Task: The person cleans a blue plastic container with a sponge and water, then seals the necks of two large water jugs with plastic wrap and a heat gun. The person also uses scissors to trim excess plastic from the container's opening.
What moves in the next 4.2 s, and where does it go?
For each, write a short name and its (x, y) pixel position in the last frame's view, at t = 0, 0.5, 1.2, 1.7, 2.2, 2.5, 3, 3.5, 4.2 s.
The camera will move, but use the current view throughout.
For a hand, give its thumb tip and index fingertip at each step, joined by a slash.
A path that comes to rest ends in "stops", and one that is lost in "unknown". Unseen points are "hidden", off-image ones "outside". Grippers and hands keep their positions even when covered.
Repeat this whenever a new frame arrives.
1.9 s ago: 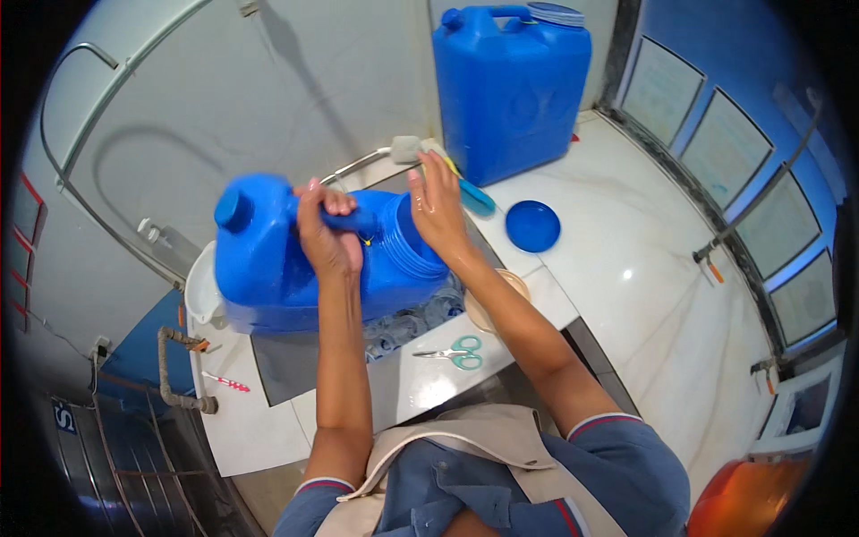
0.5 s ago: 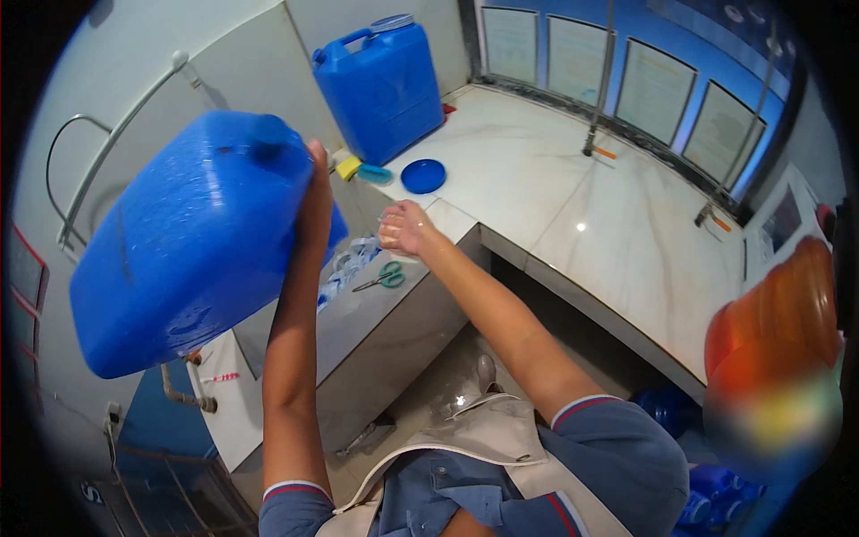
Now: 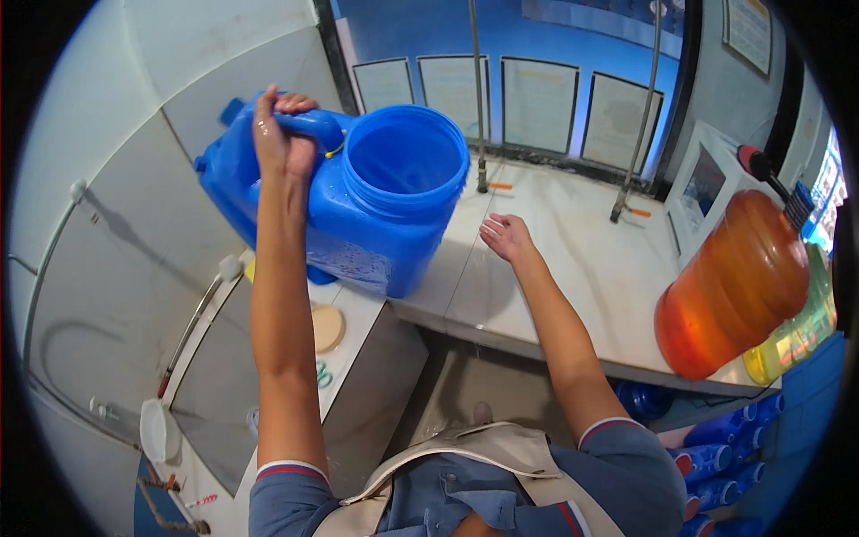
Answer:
open blue water jug: (356, 208) (447, 179) (457, 162) stops
plain blue jug lid: (319, 275) (319, 275) (319, 275) (319, 275) (333, 247) (340, 246) (319, 261) (408, 263) (521, 279)
blue water jug with white print: (225, 181) (225, 181) (225, 181) (225, 181) (225, 181) (225, 181) (225, 181) (225, 181) (256, 173)
left hand: (273, 86)/(276, 101) (406, 65)/(417, 75) (362, 108)/(370, 116) (306, 242)/(308, 239) (336, 264)/(333, 266) (321, 244)/(328, 247) (294, 252)/(304, 253) (283, 193)/(283, 189) (230, 141)/(227, 140)
right hand: (500, 216)/(489, 214) (518, 196)/(511, 201) (501, 159)/(484, 162) (506, 204)/(502, 204) (498, 262)/(510, 264) (403, 263)/(406, 259) (359, 256)/(355, 264) (413, 259)/(416, 249) (477, 300)/(482, 281)

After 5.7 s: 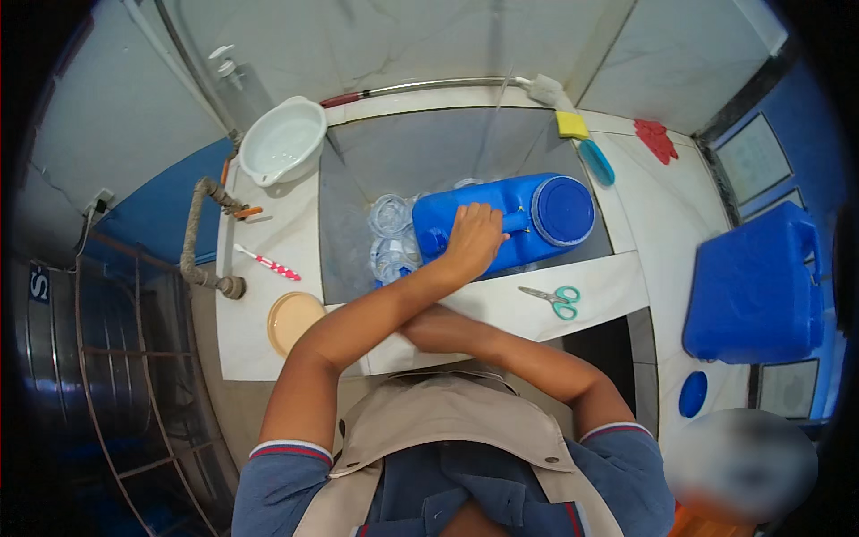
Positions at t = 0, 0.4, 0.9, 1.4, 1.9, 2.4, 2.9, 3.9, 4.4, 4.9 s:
blue water jug with white print: (499, 223) (521, 231) (529, 230) (535, 231) (543, 232) stops
teal-handled scissors: (554, 299) (550, 297) (547, 299) (544, 281) (548, 264) (545, 261) (521, 270) (511, 274) (505, 268) (478, 251)
small blue screw cap: (434, 240) (481, 237) (483, 237) (474, 230) (479, 226) (468, 205) (463, 224) (470, 228) (465, 247) (451, 259)
large blue screw lid: (562, 209) (593, 224) (599, 226) stops
printed plastic lid seal: (536, 211) (572, 222) stops
left hand: (505, 237)/(498, 219) (484, 246)/(479, 225) (496, 244)/(474, 225) (491, 236)/(462, 230) (492, 237)/(470, 229) (495, 214)/(470, 210) (471, 235)/(467, 224) (485, 241)/(474, 229) (480, 256)/(469, 248) (464, 272)/(455, 260)
right hand: (404, 330)/(388, 321) (561, 317)/(563, 302) (565, 311)/(568, 294) (558, 295)/(561, 282) (551, 280)/(542, 275) (540, 273)/(534, 281) (537, 259)/(517, 306) (519, 275)/(506, 309) (494, 284)/(506, 300) (473, 261)/(481, 244)

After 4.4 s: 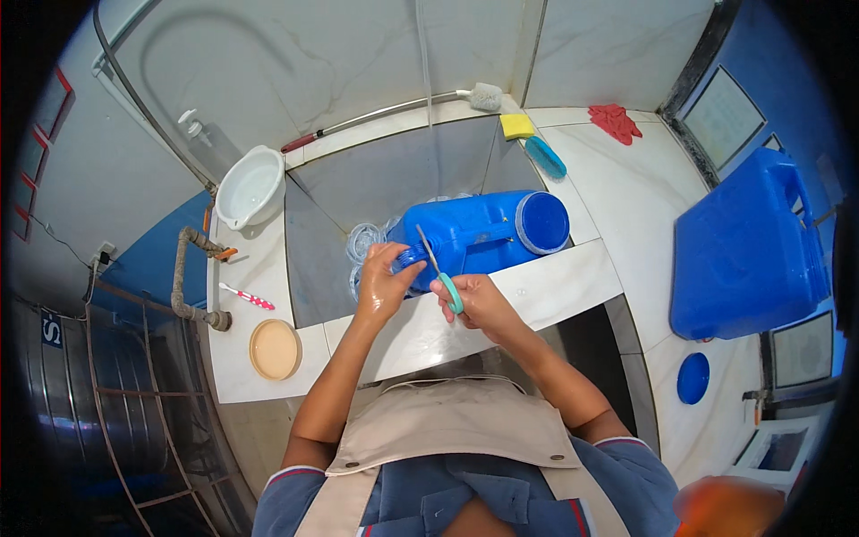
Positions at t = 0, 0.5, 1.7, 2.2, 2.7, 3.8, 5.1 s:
blue water jug with white print: (481, 235) (481, 235) (475, 238) (390, 263) (374, 265) (382, 257) (390, 225)
teal-handled scissors: (442, 275) (412, 261) (575, 199) (410, 236) (400, 156) (360, 214) (417, 208)
small blue screw cap: (407, 260) (390, 272) (487, 305) stops
large blue screw lid: (542, 222) (542, 222) (543, 224) (400, 236) (399, 252) (390, 264) (385, 190)
printed plastic lid seal: (519, 223) (519, 223) (515, 221) (471, 235) (420, 252) (420, 269) (367, 174)
left hand: (422, 267)/(412, 261) (404, 283)/(396, 273) (511, 258)/(515, 241) (396, 239)/(387, 222) (418, 255)/(387, 221) (381, 248)/(370, 264) (379, 185)/(375, 178)
right hand: (430, 290)/(447, 306) (407, 272)/(413, 254) (561, 192)/(561, 199) (393, 237)/(405, 226) (402, 143)/(384, 161) (352, 220)/(366, 227) (426, 199)/(412, 241)

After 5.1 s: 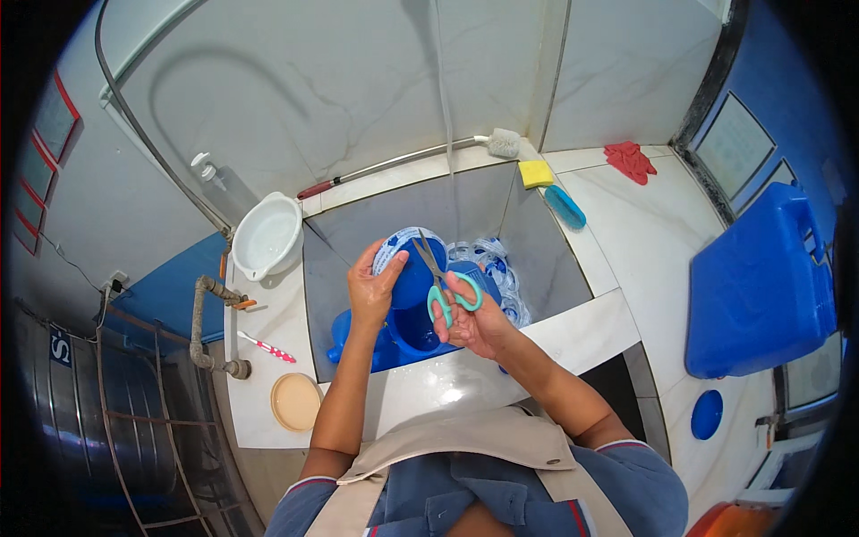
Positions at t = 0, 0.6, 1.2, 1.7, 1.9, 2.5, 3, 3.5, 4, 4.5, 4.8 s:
teal-handled scissors: (443, 279) (453, 247) (443, 214) (444, 200) (416, 227) (512, 182) (493, 236) (461, 277) (482, 265) (484, 205) (475, 251)
large blue screw lid: (411, 263) (392, 258) (425, 255) (417, 241) (422, 260) (428, 238) (366, 209) (394, 209) (396, 213) (436, 238) (412, 219)
printed plastic lid seal: (392, 246) (380, 242) (411, 239) (408, 234) (432, 229) (484, 217) hidden hidden hidden hidden hidden
left hand: (403, 251)/(397, 242) (398, 252)/(387, 241) (424, 251)/(416, 243) (423, 248)/(410, 241) (431, 245)/(416, 230) (406, 247)/(397, 231) (349, 221)/(350, 208) (378, 229)/(368, 197) (378, 229)/(376, 197) (384, 229)/(418, 217) (388, 240)/(393, 205)
right hand: (452, 269)/(438, 312) (443, 251)/(452, 269) (452, 225)/(457, 209) (444, 218)/(453, 204) (435, 232)/(435, 213) (519, 195)/(525, 184) (489, 242)/(491, 239) (452, 273)/(460, 261) (467, 261)/(471, 254) (465, 210)/(464, 207) (469, 257)/(477, 259)

